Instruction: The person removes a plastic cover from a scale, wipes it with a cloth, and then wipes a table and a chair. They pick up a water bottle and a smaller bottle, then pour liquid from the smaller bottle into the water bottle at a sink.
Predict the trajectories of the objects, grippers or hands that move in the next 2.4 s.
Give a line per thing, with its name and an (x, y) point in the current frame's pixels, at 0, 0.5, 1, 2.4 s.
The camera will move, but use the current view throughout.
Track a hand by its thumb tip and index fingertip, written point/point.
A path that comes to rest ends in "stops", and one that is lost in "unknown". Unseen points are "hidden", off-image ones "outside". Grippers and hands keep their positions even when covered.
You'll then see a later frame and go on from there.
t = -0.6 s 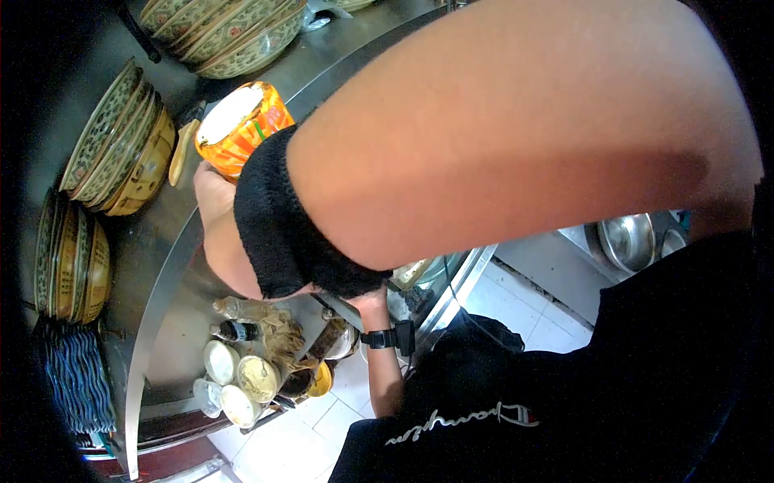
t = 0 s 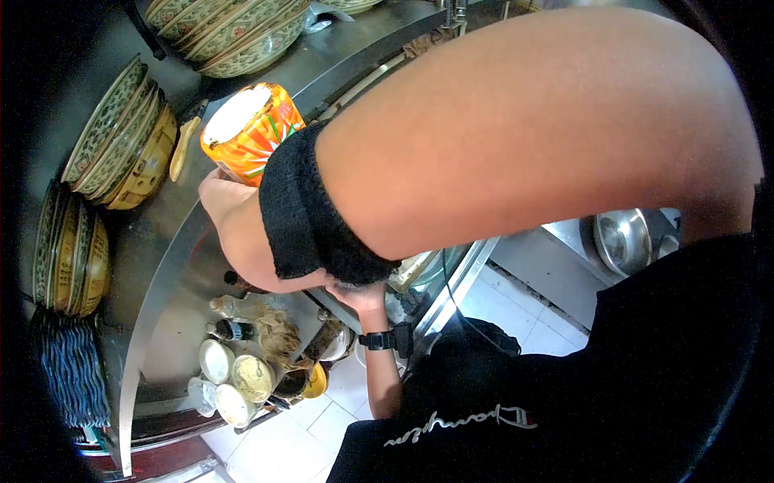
large blue water bottle: (352, 285) (351, 275) (349, 272) (320, 350)
small orange and white bottle: (250, 132) (258, 127) (266, 125) (313, 280)
left hand: (326, 278)/(340, 243) (327, 276)/(339, 248) (328, 278)/(339, 251) (305, 383)/(310, 351)
right hand: (331, 185)/(320, 178) (332, 181)/(321, 177) (344, 179)/(331, 175) (308, 288)/(313, 262)

